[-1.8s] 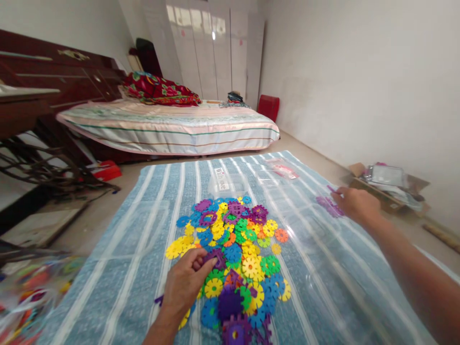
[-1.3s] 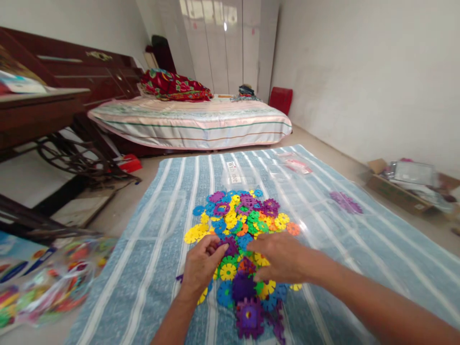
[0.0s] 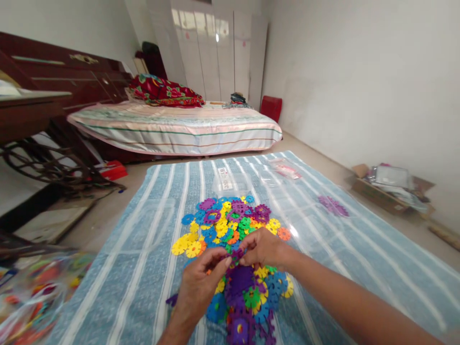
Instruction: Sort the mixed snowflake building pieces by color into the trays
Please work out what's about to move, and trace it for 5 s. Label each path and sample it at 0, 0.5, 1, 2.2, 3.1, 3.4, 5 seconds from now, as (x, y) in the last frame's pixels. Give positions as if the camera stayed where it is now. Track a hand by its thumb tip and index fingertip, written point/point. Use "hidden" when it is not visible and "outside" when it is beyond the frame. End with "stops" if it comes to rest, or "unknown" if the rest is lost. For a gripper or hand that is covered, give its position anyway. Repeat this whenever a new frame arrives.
purple gear piece: (236, 256) (333, 182) hidden hidden hidden hidden hidden
purple square piece: (241, 279) (335, 192) hidden hidden hidden hidden hidden
purple square piece: (240, 208) (240, 208) (240, 208) (240, 208) (240, 208) (233, 214) (334, 202)
left hand: (229, 261)/(227, 258) (228, 259)/(226, 250) (216, 254)/(214, 246) (210, 250)/(210, 246) (207, 231)/(205, 217) (208, 234)/(208, 223) (210, 230)/(208, 221)
right hand: (241, 264)/(240, 260) (339, 184)/(338, 182) (286, 203)/(283, 201) (269, 213)/(258, 206) (257, 223)/(250, 197) (236, 229)/(228, 212) (336, 194)/(340, 183)

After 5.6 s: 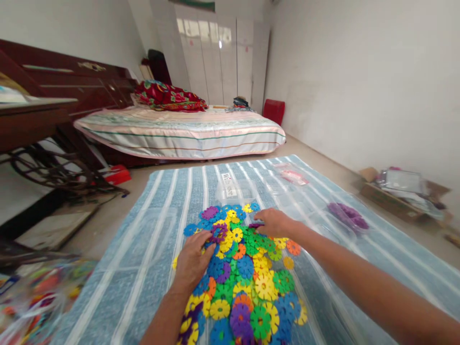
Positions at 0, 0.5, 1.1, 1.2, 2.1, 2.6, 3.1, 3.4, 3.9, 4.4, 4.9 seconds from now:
purple square frame piece: (218, 233) (212, 234) (299, 192) (320, 190) hidden hidden hidden hidden hidden hidden hidden
purple snowflake disc: (210, 213) (210, 213) (210, 213) (210, 213) (210, 213) (221, 209) (353, 200) hidden hidden hidden hidden
left hand: (213, 244)/(213, 236) (208, 246)/(210, 236) (207, 243)/(207, 233) (207, 242)/(206, 233) (197, 244)/(194, 235) (197, 245)/(195, 235) (200, 241)/(195, 233) (198, 243)/(196, 234) (195, 247)/(189, 235) (208, 247)/(212, 235) (228, 250)/(229, 240)
right hand: (259, 229)/(256, 224) (219, 236)/(218, 238) (299, 193)/(295, 183) (320, 190)/(317, 181) (219, 222)/(217, 213) (222, 215)/(220, 211) (351, 202)/(353, 205) (331, 206)/(332, 208) (206, 236)/(208, 219) (215, 258)/(217, 252) (271, 292)/(258, 270)

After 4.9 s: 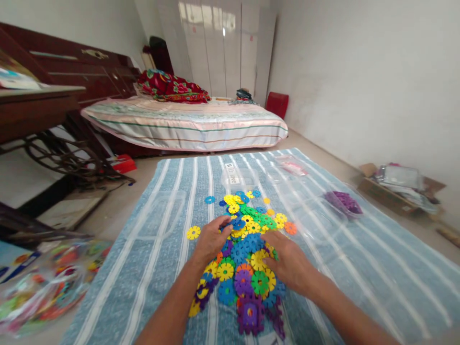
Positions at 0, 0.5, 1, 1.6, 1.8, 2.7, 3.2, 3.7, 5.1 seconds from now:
blue snowflake discs: hidden hidden (257, 235) (273, 234) (277, 233) (319, 223) stops
left hand: (231, 226)/(232, 219) (232, 245)/(233, 234) (239, 260)/(237, 247) (237, 260)/(236, 249) (237, 259)/(236, 248) (237, 260)/(236, 248) (237, 258)/(235, 247) (241, 256)/(236, 244) (241, 256)/(236, 244)
right hand: (268, 259)/(257, 242) (272, 262)/(269, 249) (263, 237)/(267, 240) (273, 234)/(274, 234) (279, 233)/(279, 229) (269, 238)/(270, 247) (285, 239)/(286, 233) (267, 257)/(266, 258) (296, 266)/(295, 276)

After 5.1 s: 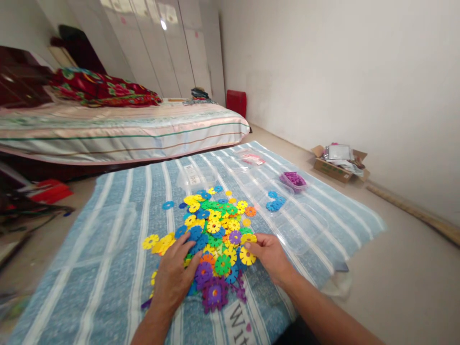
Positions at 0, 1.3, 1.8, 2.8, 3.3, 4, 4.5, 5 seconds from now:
yellow snowflake disc: (248, 255) (302, 233) (302, 233) (302, 233) (302, 233) (302, 233) (302, 233) hidden
yellow snowflake disc: (249, 241) (287, 232) stops
green snowflake disc: hidden hidden hidden (220, 217) (237, 179) (246, 184) stops
yellow snowflake disc: hidden hidden hidden hidden hidden (218, 228) (255, 200) (279, 242)
left hand: (201, 252)/(196, 244) (198, 255)/(195, 246) (197, 256)/(194, 247) (194, 260)/(192, 250) stops
right hand: (245, 244)/(247, 252) (279, 252)/(281, 245) (259, 253)/(258, 245) (228, 220)/(225, 223) (239, 185)/(239, 185) (217, 236)/(219, 232) (253, 204)/(259, 206) (228, 215)/(227, 215)

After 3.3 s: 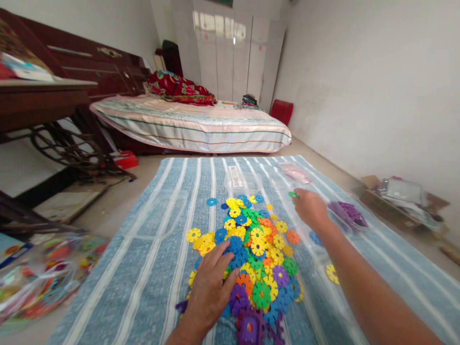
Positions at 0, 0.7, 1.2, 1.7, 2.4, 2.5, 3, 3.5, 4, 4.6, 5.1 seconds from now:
green snowflake disc: (293, 195) (303, 203) stops
yellow snowflake disc: hidden (263, 242) (317, 227) (343, 293) hidden hidden hidden hidden hidden hidden hidden
green snowflake disc: hidden hidden hidden hidden (253, 226) (253, 225) (261, 214) (298, 208) stops
green snowflake disc: hidden hidden hidden hidden hidden hidden hidden hidden (249, 214) (251, 208) (252, 205)
right hand: (292, 201)/(291, 200) (261, 250)/(262, 246) (310, 229)/(316, 234) (277, 231)/(274, 230) (259, 233)/(255, 226) (258, 229)/(256, 227) (262, 214)/(265, 221) (267, 217)/(264, 203) (251, 222)/(247, 217) (255, 209)/(255, 214) (256, 205)/(253, 208)

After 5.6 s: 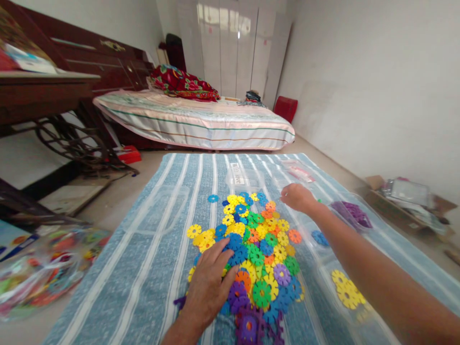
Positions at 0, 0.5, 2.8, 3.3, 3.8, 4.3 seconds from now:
green snowflake disc: (275, 202) (296, 202) stops
orange snowflake disc: (295, 237) (295, 237) (282, 222) (259, 201) (236, 180) (236, 180)
yellow snowflake disc: hidden hidden hidden hidden (268, 218) (310, 229)
right hand: (284, 198)/(284, 197) (261, 217)/(265, 209) (293, 235)/(281, 228) (267, 199)/(264, 195) (274, 222)/(268, 220) (318, 227)/(304, 232)

